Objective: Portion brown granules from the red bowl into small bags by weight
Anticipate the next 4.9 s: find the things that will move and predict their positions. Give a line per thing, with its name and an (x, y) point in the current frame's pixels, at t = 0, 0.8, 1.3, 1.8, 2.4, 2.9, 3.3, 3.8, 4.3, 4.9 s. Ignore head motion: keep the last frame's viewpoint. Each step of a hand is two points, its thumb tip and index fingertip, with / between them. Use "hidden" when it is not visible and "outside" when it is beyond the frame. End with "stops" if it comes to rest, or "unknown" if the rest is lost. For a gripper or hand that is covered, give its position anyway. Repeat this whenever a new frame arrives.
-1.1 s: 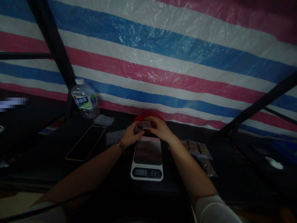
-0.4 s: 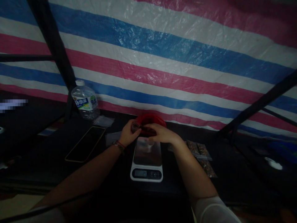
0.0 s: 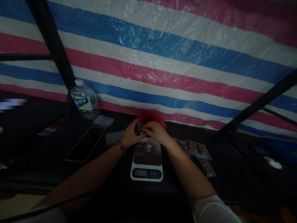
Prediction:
left hand: (145, 134)/(141, 120) (139, 125)/(139, 126) (139, 124)/(137, 127) (139, 125)/(138, 125) (140, 127)/(139, 127) (141, 128)/(140, 129) (141, 129)/(141, 129) (142, 129)/(141, 129) (140, 126)/(139, 126) (139, 124)/(137, 124)
right hand: (144, 129)/(142, 131) (146, 126)/(146, 126) (146, 125)/(146, 126) (148, 124)/(147, 124) (146, 126)/(145, 127) (145, 128)/(144, 128) (144, 129)/(143, 129) (143, 129)/(143, 129) (146, 125)/(147, 126) (148, 123)/(148, 125)

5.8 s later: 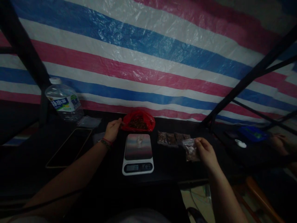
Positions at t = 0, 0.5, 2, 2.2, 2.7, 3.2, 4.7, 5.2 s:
small zip bag of brown granules: (190, 149) (185, 151) (187, 154) stops
empty clear zip bag: hidden hidden (126, 127) (135, 126) hidden hidden (134, 122) (135, 120)
left hand: (121, 119)/(124, 125) (125, 123)/(126, 128) (129, 132)/(132, 117) (136, 130)/(142, 118) (119, 122)/(122, 118) (104, 122)/(104, 120) (134, 126)/(135, 122) (131, 125)/(133, 125)
right hand: (195, 140)/(194, 143) (187, 148)/(187, 141) (149, 128)/(145, 127) (138, 124)/(138, 129) (141, 121)/(141, 123) (137, 111)/(136, 114) (135, 125)/(132, 127) (135, 125)/(133, 128)

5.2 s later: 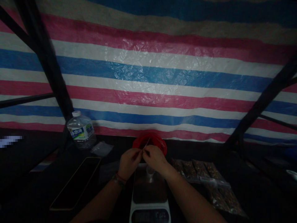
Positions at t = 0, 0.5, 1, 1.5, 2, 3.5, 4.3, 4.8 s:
empty clear zip bag: (145, 146) (142, 147) (140, 145) (139, 144) (139, 147) (136, 151) stops
left hand: (141, 152)/(142, 152) (139, 150)/(140, 152) (139, 150)/(139, 153) (140, 152)/(140, 155) (143, 155)/(143, 157) (139, 155)/(137, 149) (141, 158)/(141, 154) (141, 156)/(141, 148)
right hand: (145, 152)/(143, 156) (146, 152)/(146, 157) (143, 151)/(138, 147) (143, 151)/(139, 149) (145, 152)/(141, 151) (163, 152)/(161, 152) (148, 148)/(145, 146) (142, 153)/(140, 150)

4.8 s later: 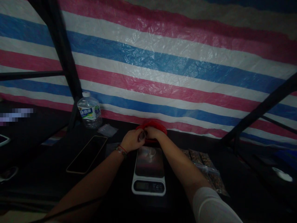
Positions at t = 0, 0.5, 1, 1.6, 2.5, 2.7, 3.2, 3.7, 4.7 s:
small clear measuring cup: (152, 154) (152, 154) (152, 154) (152, 154) (143, 135) stops
left hand: (143, 140)/(144, 133) (139, 131)/(139, 125) (146, 140)/(144, 132) (140, 142)/(145, 136) (146, 138)/(144, 133) (147, 138)/(144, 136) (146, 136)/(142, 134) (146, 135)/(143, 130) (146, 137)/(144, 134)

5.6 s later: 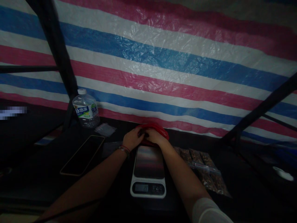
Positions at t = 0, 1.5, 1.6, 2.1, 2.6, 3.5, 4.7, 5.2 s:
small clear measuring cup: (142, 133) (141, 133) (141, 133) (141, 134) (147, 153) (148, 156) stops
left hand: (144, 135)/(143, 128) (143, 136)/(143, 130) (143, 135)/(144, 130) (144, 136)/(143, 131) (148, 160)/(151, 153) (143, 140)/(145, 125) (144, 141)/(145, 131) (144, 138)/(141, 129)
right hand: (146, 137)/(141, 135) (145, 132)/(141, 131) (145, 131)/(141, 130) (152, 129)/(148, 129) (154, 133)/(148, 133) (141, 139)/(138, 142) (142, 138)/(141, 140) (146, 129)/(143, 130)

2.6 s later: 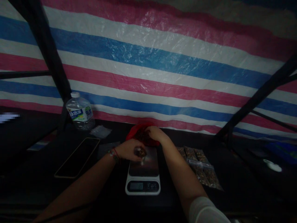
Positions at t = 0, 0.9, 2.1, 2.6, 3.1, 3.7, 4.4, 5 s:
small clear measuring cup: (142, 153) (143, 156) (143, 156) (143, 156) (143, 156) (143, 156) (142, 148) (141, 131)
empty clear zip bag: hidden hidden (136, 137) (133, 134) (130, 132) (129, 132) (131, 133) (133, 133)
left hand: (142, 160)/(146, 152) (138, 140)/(139, 125) (139, 141)/(140, 131) (139, 138)/(136, 129) (133, 135)/(130, 133) (132, 133)/(130, 126) (143, 153)/(145, 149) (137, 135)/(137, 132)
right hand: (149, 133)/(144, 133) (135, 139)/(133, 142) (137, 138)/(136, 140) (140, 129)/(137, 131) (138, 138)/(135, 135) (144, 138)/(141, 138) (146, 133)/(141, 133) (138, 138)/(137, 130)

